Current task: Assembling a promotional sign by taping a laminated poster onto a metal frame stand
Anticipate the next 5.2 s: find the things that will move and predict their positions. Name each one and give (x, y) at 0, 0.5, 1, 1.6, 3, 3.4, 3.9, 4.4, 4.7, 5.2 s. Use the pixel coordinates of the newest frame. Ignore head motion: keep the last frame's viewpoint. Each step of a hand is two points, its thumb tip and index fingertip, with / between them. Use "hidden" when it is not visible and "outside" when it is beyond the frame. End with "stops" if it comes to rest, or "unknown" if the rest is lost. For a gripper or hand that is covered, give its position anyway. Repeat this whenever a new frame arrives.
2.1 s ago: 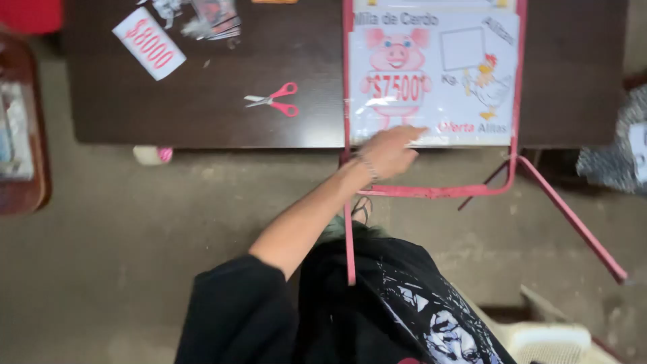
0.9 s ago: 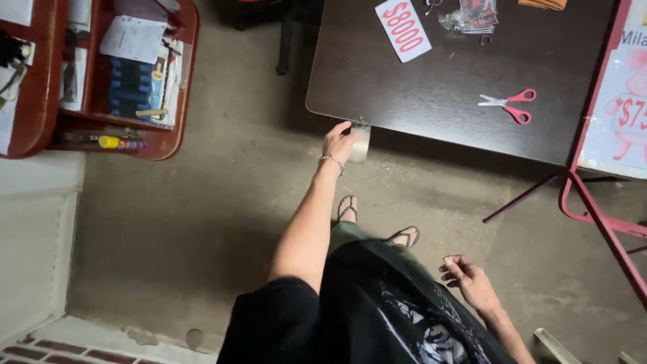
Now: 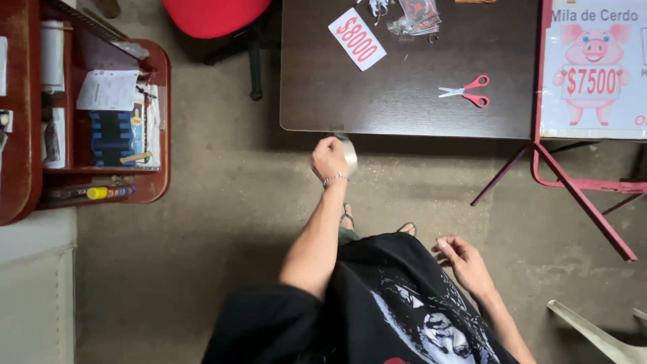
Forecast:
roll of clear tape: (346, 156) (378, 227) (471, 201) (596, 110) (436, 275) (355, 314) (341, 309) (337, 307) (340, 304) (343, 300)
pink-handled scissors: (466, 92) (466, 92) (466, 92) (466, 92) (466, 92) (466, 92) (466, 92) (466, 92) (466, 92) (477, 98)
strip of clear tape: hidden hidden hidden (619, 142) (491, 165) (367, 160) (340, 180) (342, 171) (347, 185) (340, 188)
left hand: (336, 144)/(338, 142) (382, 204)/(387, 202) (445, 214)/(458, 171) (540, 128)/(544, 113) (437, 263)/(433, 256) (363, 297)/(363, 290) (353, 295)/(351, 290) (351, 295)/(352, 293) (351, 291)/(352, 290) (353, 287)/(354, 284)
right hand: (440, 241)/(435, 246) (391, 214)/(397, 186) (481, 199)/(483, 197) outside (595, 72)/(595, 69) (377, 119)/(376, 112) (335, 124)/(335, 122) (353, 124)/(364, 108) (455, 84)/(462, 80) (480, 101)/(477, 90)

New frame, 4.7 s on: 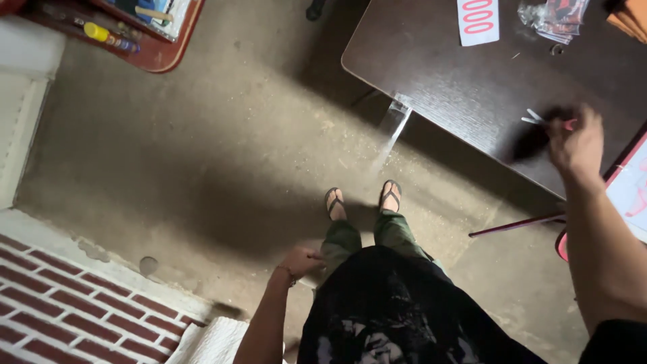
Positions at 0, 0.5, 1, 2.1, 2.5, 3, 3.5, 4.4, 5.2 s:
roll of clear tape: (313, 273) (318, 270) (321, 271) (317, 278) (295, 302) (350, 259) (407, 249) (415, 247) (444, 186)
pink-handled scissors: (551, 125) (548, 142) (534, 152) (351, 264) (352, 279) (529, 119) (543, 125) stops
strip of clear tape: (378, 165) (370, 162) (368, 166) (370, 169) (393, 100) stops
left hand: (327, 265)/(327, 263) (331, 262)/(332, 259) (334, 263)/(334, 254) (334, 266)/(334, 257) (310, 287)/(309, 290) (350, 252)/(356, 244) (410, 234)/(415, 220) (420, 236)/(425, 218) (452, 177)/(437, 173)
right hand: (549, 117)/(558, 117) (547, 145)/(552, 133) (534, 150)/(531, 143) (357, 277)/(348, 262) (361, 290)/(353, 282) (522, 124)/(545, 135) (434, 223)/(434, 182) (415, 223)/(415, 208) (454, 157)/(452, 157)

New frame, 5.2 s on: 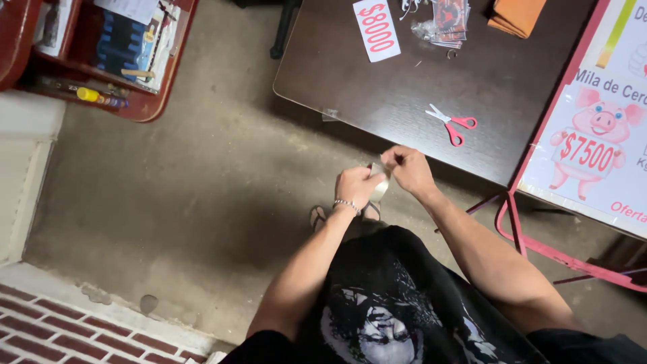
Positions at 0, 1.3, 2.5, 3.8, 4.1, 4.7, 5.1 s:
roll of clear tape: (377, 187) (384, 165) (384, 154) stops
strip of clear tape: (330, 116) (330, 116) (334, 129) (396, 232) outside outside outside
left hand: (385, 179)/(376, 177) (394, 153)/(380, 151) (336, 135)/(334, 136) (379, 240)/(384, 211) (450, 289)/(450, 284) (552, 336)/(544, 334) (553, 248)/(550, 244)
right hand: (386, 161)/(384, 162) (399, 137)/(418, 139) (366, 232)/(367, 243) (417, 233)/(419, 215) outside outside outside

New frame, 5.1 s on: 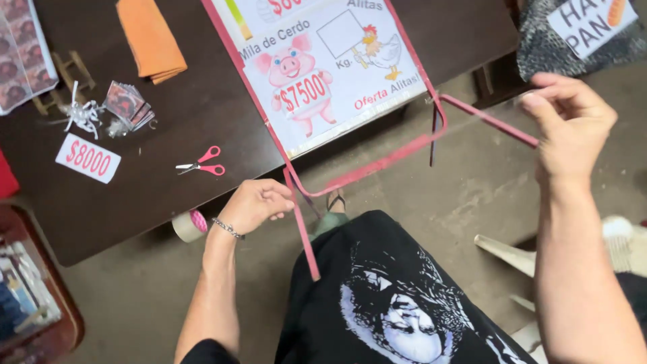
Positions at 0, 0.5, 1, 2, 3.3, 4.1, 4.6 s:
strip of clear tape: (409, 148) (365, 127) (364, 126) (362, 128) (362, 130) (359, 129) (364, 119)
left hand: (291, 209)/(293, 205) (288, 169)/(286, 165) (288, 162)/(283, 161) (286, 164)/(288, 165) (286, 163)/(286, 163) (284, 159)/(275, 160) (332, 119)/(289, 125)
right hand: (521, 97)/(534, 95) (434, 82)/(437, 74) (430, 89)/(430, 86) (427, 94)/(428, 92) (427, 93)/(428, 91) (425, 93)/(428, 92) (425, 87)/(430, 90)

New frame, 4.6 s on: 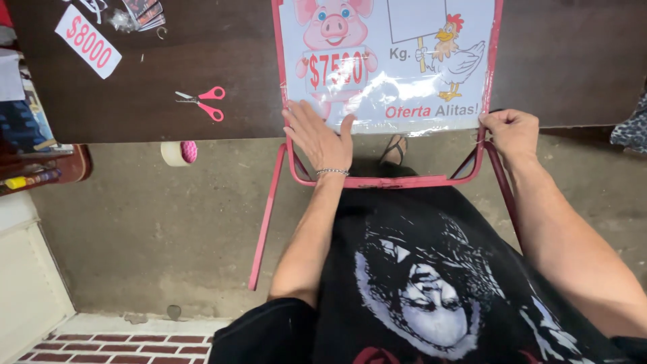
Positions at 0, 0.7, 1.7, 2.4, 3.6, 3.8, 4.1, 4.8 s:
strip of clear tape: (389, 128) (388, 129) (403, 128) (384, 132) stops
left hand: (353, 115)/(303, 101) (303, 128)/(281, 103) (403, 135)/(391, 119) (469, 133)/(472, 121) (466, 161)/(486, 139) (448, 148)/(450, 144) (444, 111)/(441, 68) (457, 137)/(454, 80)
right hand: (483, 116)/(487, 122) (484, 115)/(488, 120) (484, 119)/(487, 118) (482, 119)/(484, 119) (528, 152)/(524, 156) (530, 154)/(526, 159) (534, 143)/(532, 150) (545, 157)/(542, 162)

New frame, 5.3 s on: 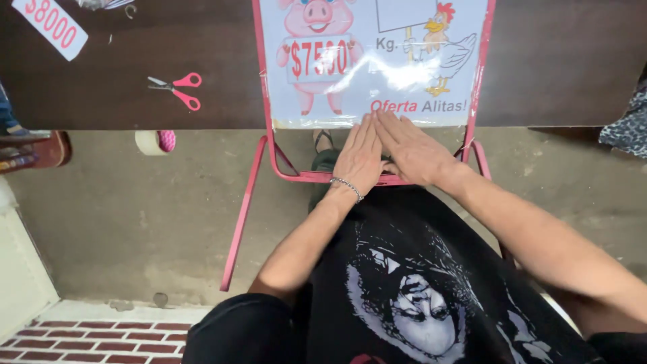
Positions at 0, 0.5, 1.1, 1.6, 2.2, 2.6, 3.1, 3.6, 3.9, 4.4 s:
left hand: (388, 166)/(380, 125) (363, 151)/(355, 132) (323, 130)/(315, 131) (324, 131)/(323, 131) (325, 131)/(325, 133) (327, 133)/(327, 133) (326, 131)/(326, 132) (327, 132)/(328, 130) (294, 125)/(298, 131) (295, 126)/(302, 127)
right hand: (383, 170)/(377, 123) (387, 177)/(377, 126) (386, 169)/(380, 126) (384, 163)/(377, 124) (358, 158)/(347, 116) (346, 170)/(317, 124) (334, 169)/(305, 122) (338, 160)/(294, 125) (344, 152)/(292, 127) (314, 161)/(283, 120)

